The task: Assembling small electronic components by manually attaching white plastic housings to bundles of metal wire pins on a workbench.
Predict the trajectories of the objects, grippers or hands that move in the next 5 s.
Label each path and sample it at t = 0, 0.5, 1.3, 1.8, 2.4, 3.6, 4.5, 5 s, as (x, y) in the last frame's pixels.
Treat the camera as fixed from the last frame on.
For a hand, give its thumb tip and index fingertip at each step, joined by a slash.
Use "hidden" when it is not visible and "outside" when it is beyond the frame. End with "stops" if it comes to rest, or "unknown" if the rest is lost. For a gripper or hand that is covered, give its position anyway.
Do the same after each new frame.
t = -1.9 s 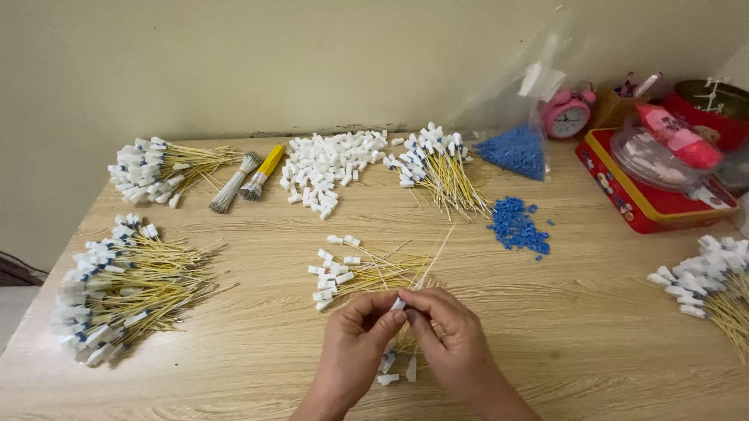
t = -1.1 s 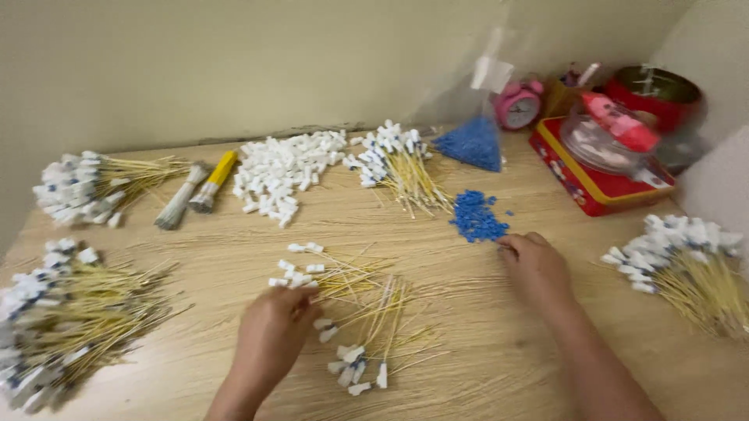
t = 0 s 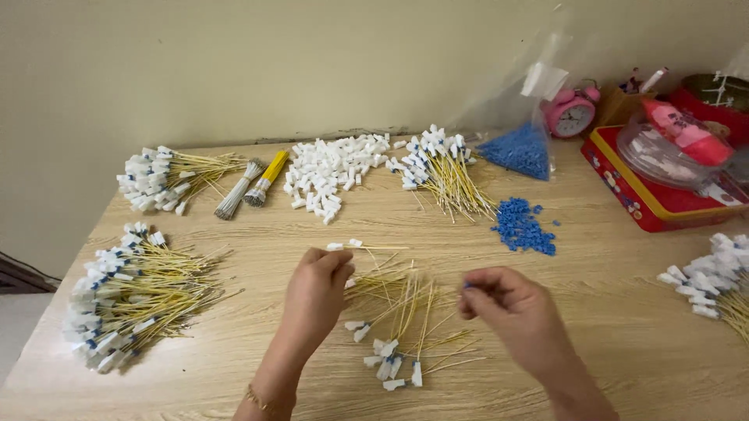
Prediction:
white connector with wires: hidden (372, 285) (397, 312) hidden hidden hidden hidden hidden
white connector with wires: hidden hidden hidden hidden (352, 265) (379, 297) (401, 323) (394, 342)
small blue clip: (467, 284) (400, 294) (400, 311) hidden hidden hidden hidden hidden
left hand: (351, 265)/(350, 256) (369, 292)/(372, 281) (400, 321)/(403, 307) (364, 292)/(357, 273) (355, 272)/(354, 264) (384, 307)/(386, 288) (407, 335)/(404, 319) (400, 347)/(397, 324)
right hand: (471, 295)/(465, 285) (406, 302)/(400, 291) (411, 327)/(399, 307) (547, 264)/(546, 253) (514, 253)/(521, 252) (441, 311)/(428, 305) (414, 332)/(405, 318) (469, 277)/(470, 270)

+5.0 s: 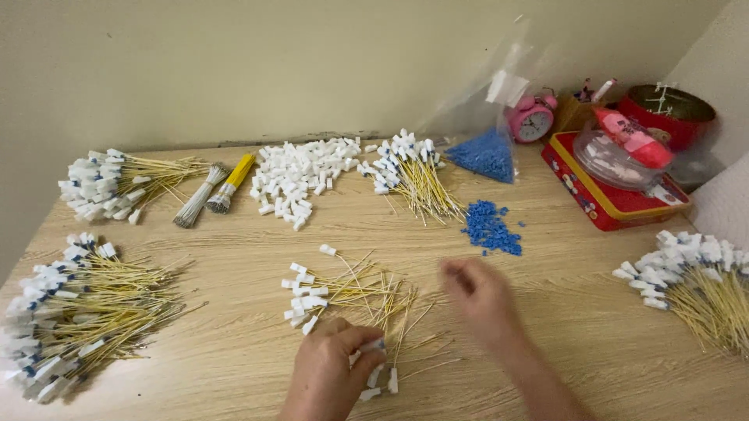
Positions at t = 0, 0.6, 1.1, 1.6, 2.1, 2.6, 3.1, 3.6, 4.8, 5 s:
white connector with wires: (328, 249) (328, 249) (328, 249) (331, 260) (334, 274) (369, 318) (373, 318) (373, 314) hidden hidden
small blue clip: hidden hidden hidden hidden (399, 298) (378, 310) (379, 313) hidden hidden hidden
left hand: (379, 351)/(375, 327) (323, 302)/(323, 288) (336, 321)/(328, 312) (331, 252)/(331, 245) (342, 280)/(334, 260) (377, 330)/(378, 310) (377, 329)/(376, 311) (376, 322)/(377, 306) (328, 297)/(326, 279) (325, 295)/(323, 284)
right hand: (444, 276)/(445, 269) (486, 252)/(497, 256) (459, 274)/(460, 265) (438, 291)/(431, 282) (404, 304)/(397, 295) (386, 316)/(377, 307) (388, 323)/(378, 311) (391, 328)/(377, 307) (469, 229)/(476, 228) (457, 242)/(465, 241)

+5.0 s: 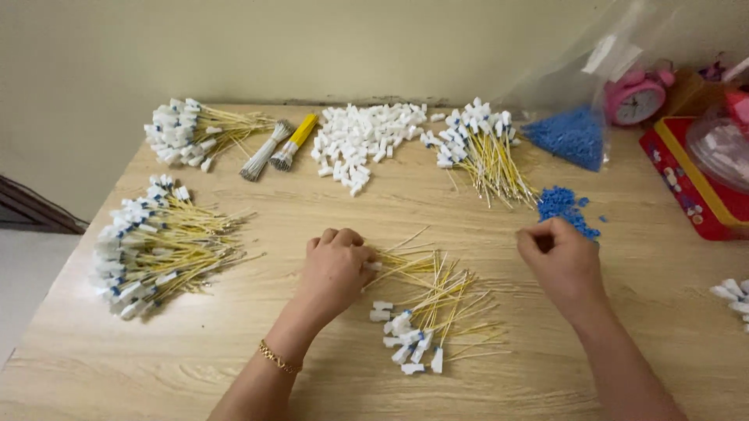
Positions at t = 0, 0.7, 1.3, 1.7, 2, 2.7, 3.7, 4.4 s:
white connector with wires: hidden (361, 294) (409, 317) (417, 317) (404, 310) (413, 293) (424, 295) hidden
small blue clip: hidden (445, 298) (420, 309) (423, 309) hidden hidden (428, 294) hidden
left hand: (373, 271)/(371, 260) (364, 302)/(352, 294) (416, 334)/(418, 309) (413, 333)/(422, 305) (407, 320)/(409, 296) (415, 305)/(417, 280) (425, 300)/(425, 280) (356, 293)/(357, 274)
right hand: (521, 237)/(529, 237) (454, 308)/(447, 295) (428, 316)/(419, 306) (433, 316)/(426, 307) (434, 315)/(427, 304) (427, 293)/(421, 284) (463, 283)/(454, 269) (543, 236)/(545, 232)

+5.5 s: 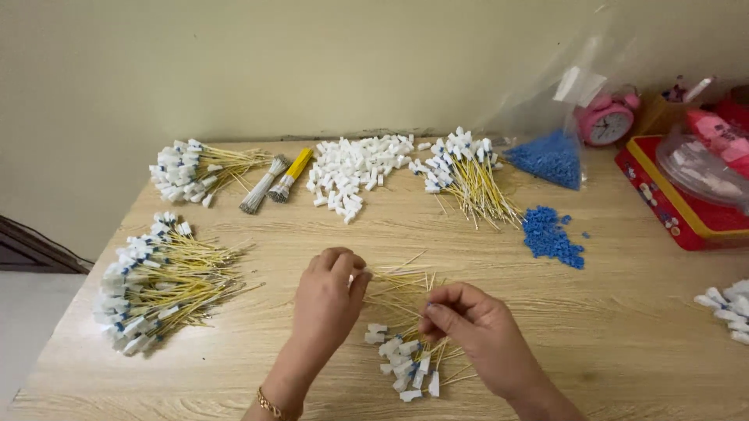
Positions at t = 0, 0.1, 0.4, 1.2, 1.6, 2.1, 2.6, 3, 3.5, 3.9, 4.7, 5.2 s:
white connector with wires: (360, 272) (357, 276) (394, 297) (410, 313) (414, 310) (427, 313) (397, 340) hidden hidden hidden hidden hidden
white connector with wires: hidden hidden hidden hidden hidden hidden hidden hidden hidden (339, 268) (400, 314) (410, 321)
small blue clip: hidden hidden hidden hidden hidden hidden hidden hidden hidden (469, 285) (438, 300) (416, 311)
left hand: (366, 272)/(358, 267) (367, 276)/(358, 271) (398, 301)/(386, 296) (416, 325)/(420, 301) (414, 320)/(421, 302) (428, 322)/(428, 308) (409, 349)/(407, 314) (345, 283)/(344, 267) (343, 281)/(347, 270) (345, 273)/(343, 263) (407, 324)/(406, 306) (420, 339)/(414, 308)
right hand: (438, 309)/(430, 305) (433, 312)/(425, 308) (427, 309)/(419, 301) (424, 312)/(415, 304) (432, 320)/(420, 305) (441, 328)/(430, 305) (594, 230)/(602, 225) (588, 229)/(598, 230) (540, 264)/(535, 257) (478, 292)/(471, 284) (418, 323)/(413, 313) (425, 317)/(416, 310)

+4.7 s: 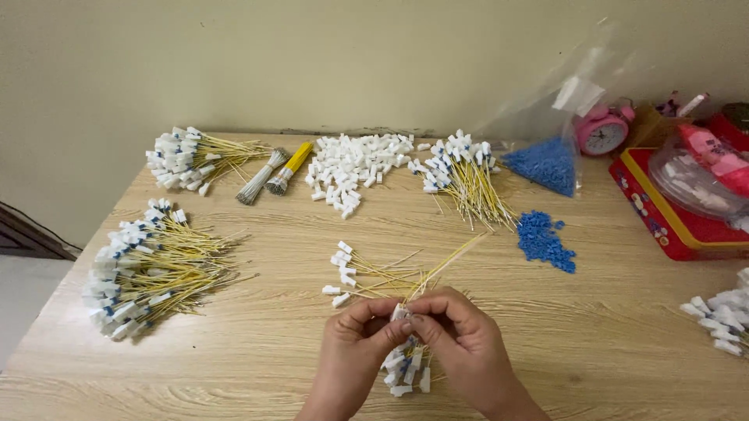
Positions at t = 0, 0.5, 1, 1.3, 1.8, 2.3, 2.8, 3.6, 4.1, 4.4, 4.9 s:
white connector with wires: (341, 299) (341, 299) (341, 299) (341, 299) (341, 299) (342, 298) (334, 299) (380, 303) (405, 314) (410, 314) (396, 332)
small blue clip: (437, 301) (415, 310) hidden hidden hidden hidden hidden hidden hidden hidden hidden
left hand: (405, 323)/(405, 305) (418, 339)/(413, 308) (410, 329)/(412, 306) (412, 329)/(416, 301) (342, 314)/(340, 285) (335, 306)/(335, 288) (336, 306)/(328, 293) (374, 310)/(381, 290) (409, 329)/(414, 306) (409, 329)/(412, 309) (407, 339)/(407, 312)
right hand: (417, 322)/(413, 313) (424, 317)/(415, 309) (424, 326)/(413, 306) (487, 294)/(484, 285) (581, 260)/(577, 249) (584, 266)/(593, 263) (505, 290)/(500, 284) (408, 315)/(402, 310) (420, 313)/(414, 304) (420, 321)/(414, 303) (507, 284)/(507, 273)

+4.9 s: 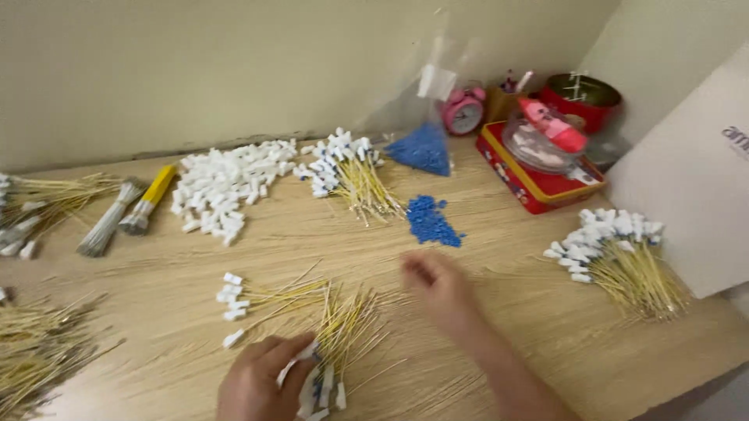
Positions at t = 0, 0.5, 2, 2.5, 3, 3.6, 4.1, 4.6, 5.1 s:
white connector with wires: (233, 339) hidden (297, 338) (300, 339) (299, 335) (358, 362) stops
white connector with wires: hidden hidden (240, 314) (240, 314) (240, 314) (240, 314) (248, 311) (252, 352) (275, 343)
small blue clip: hidden hidden hidden (302, 330) (303, 327) (356, 352) stops
left hand: (318, 357)/(313, 328) (221, 342)/(216, 318) (296, 351)/(293, 327) (302, 349)/(300, 329) (303, 347)/(302, 326) (301, 363)/(297, 342) (250, 313)/(238, 310) (259, 357)/(242, 361) (278, 354)/(278, 343)
right hand: (404, 272)/(402, 262) (470, 236)/(469, 229) (312, 326)/(305, 324) (314, 344)/(304, 330) (317, 350)/(303, 326) (399, 295)/(392, 261) (466, 245)/(463, 236) (453, 255)/(456, 250) (439, 260)/(447, 256)

